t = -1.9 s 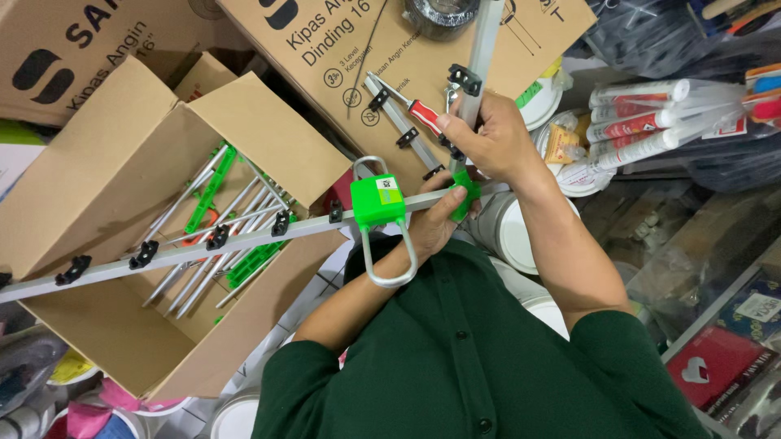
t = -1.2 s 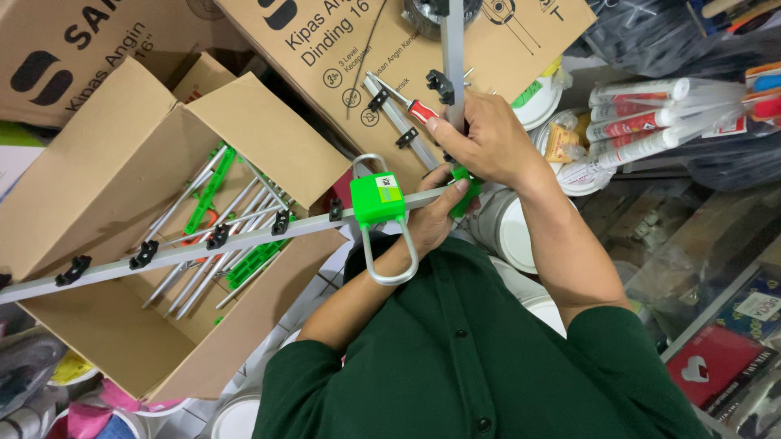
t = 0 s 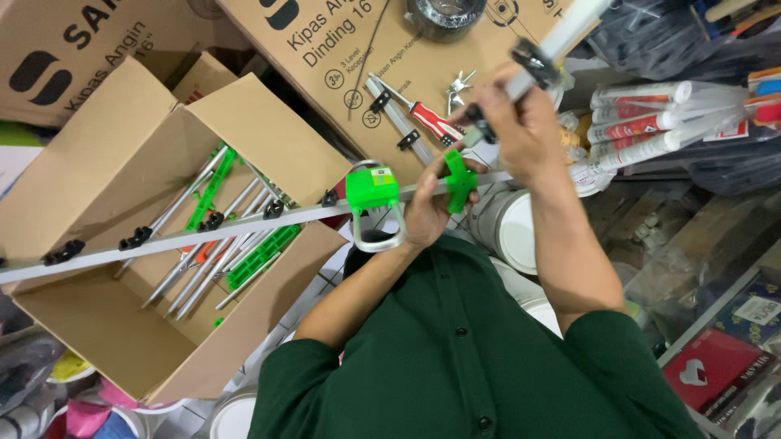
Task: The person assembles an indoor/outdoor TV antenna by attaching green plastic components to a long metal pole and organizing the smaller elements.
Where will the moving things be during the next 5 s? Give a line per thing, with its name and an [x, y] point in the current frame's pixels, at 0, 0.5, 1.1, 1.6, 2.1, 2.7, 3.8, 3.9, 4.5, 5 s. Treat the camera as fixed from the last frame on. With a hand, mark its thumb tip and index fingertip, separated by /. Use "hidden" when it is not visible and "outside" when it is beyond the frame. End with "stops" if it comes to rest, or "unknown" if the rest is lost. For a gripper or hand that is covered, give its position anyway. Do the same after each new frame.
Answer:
long metal antenna boom with green dipole box: [315, 213] [308, 196] [309, 191] [309, 190] [307, 195] [317, 222] [323, 228] [323, 228] [332, 237] [360, 229]
short metal bar with black clips and green end cap: [533, 69] [490, 156] [408, 220] [408, 220] [506, 161] [479, 77] [466, 93] [460, 96] [415, 121] [520, 116]
left hand: [428, 176]/[462, 146] [393, 174]/[441, 127] [377, 181]/[435, 118] [377, 180]/[434, 118] [404, 157]/[436, 131] [463, 199]/[471, 177] [468, 198]/[474, 195] [467, 197]/[474, 194] [486, 204]/[491, 210] [521, 212]/[522, 199]
right hand: [487, 86]/[485, 93] [497, 173]/[479, 138] [435, 235]/[424, 166] [434, 233]/[414, 183] [492, 196]/[481, 174] [460, 124]/[453, 108] [458, 146]/[456, 130] [456, 144]/[453, 132] [451, 163]/[449, 155] [533, 168]/[505, 159]

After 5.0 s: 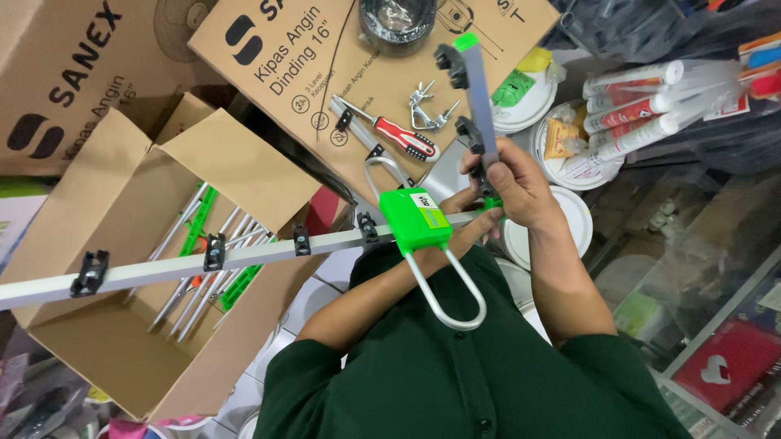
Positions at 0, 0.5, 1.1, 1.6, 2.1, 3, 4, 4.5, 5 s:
long metal antenna boom with green dipole box: [342, 240] [381, 211] [381, 133] [398, 80] [375, 58] [373, 74] [460, 92] [448, 91] [457, 95]
short metal bar with black clips and green end cap: [481, 122] [607, 95] [638, 80] [647, 81] [643, 87] [635, 166] [706, 219] [694, 239] [681, 186]
left hand: [498, 215]/[501, 202] [533, 199]/[522, 177] [514, 165]/[505, 146] [524, 174]/[508, 160] [499, 184]/[485, 153] [487, 235]/[478, 205] [544, 248]/[533, 220] [537, 236]/[523, 207] [532, 242]/[523, 214]
right hand: [496, 172]/[473, 164] [582, 161]/[547, 142] [569, 133]/[558, 105] [567, 130]/[562, 105] [566, 145]/[555, 113] [540, 206]/[547, 172] [602, 231]/[617, 203] [592, 236]/[612, 207] [589, 225]/[591, 189]

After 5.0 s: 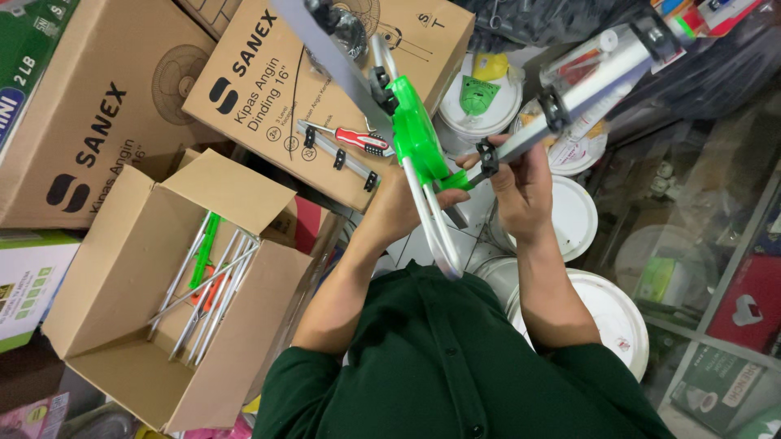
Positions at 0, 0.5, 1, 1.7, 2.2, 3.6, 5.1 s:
long metal antenna boom with green dipole box: [361, 93] [352, 85] [346, 82] [333, 88] [335, 96] [336, 89] [322, 91]
short metal bar with black clips and green end cap: [559, 113] [548, 90] [540, 88] [577, 149] [567, 150] [518, 89] [513, 95]
right hand: [497, 168]/[496, 140] [496, 152]/[492, 133] [503, 146]/[493, 131] [498, 169]/[508, 148] [494, 177]/[502, 154] [482, 156]/[479, 138] [485, 146]/[479, 130]

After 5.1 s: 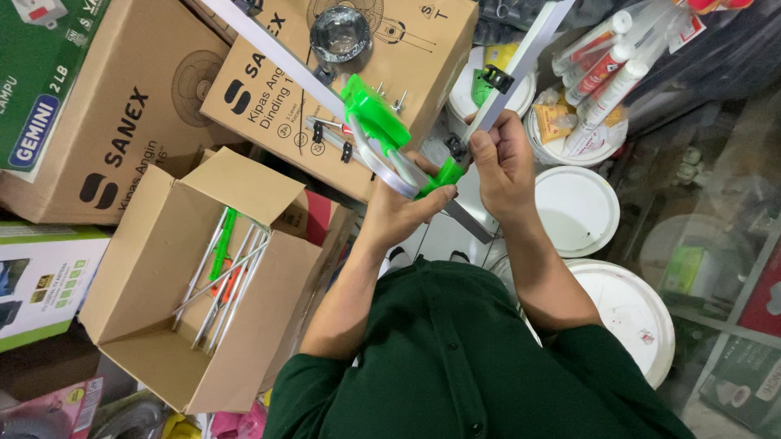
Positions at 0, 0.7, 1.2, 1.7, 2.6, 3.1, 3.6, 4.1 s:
right hand: [480, 135]/[474, 120] [493, 145]/[474, 145] [460, 174]/[449, 161] [468, 137]/[456, 135] [476, 129]/[459, 134] [472, 134]/[459, 137] [471, 134]/[458, 135] [469, 143]/[458, 141]

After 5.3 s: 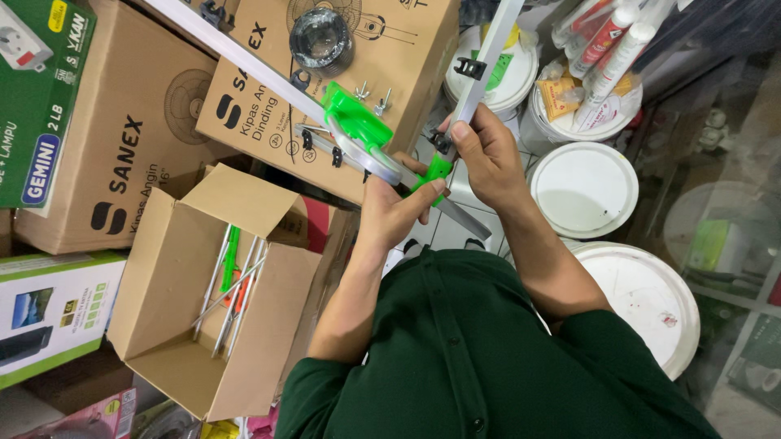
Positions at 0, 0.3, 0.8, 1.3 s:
right hand: [460, 124]/[447, 129] [460, 127]/[447, 130] [457, 155]/[436, 144] [455, 170]/[435, 164]

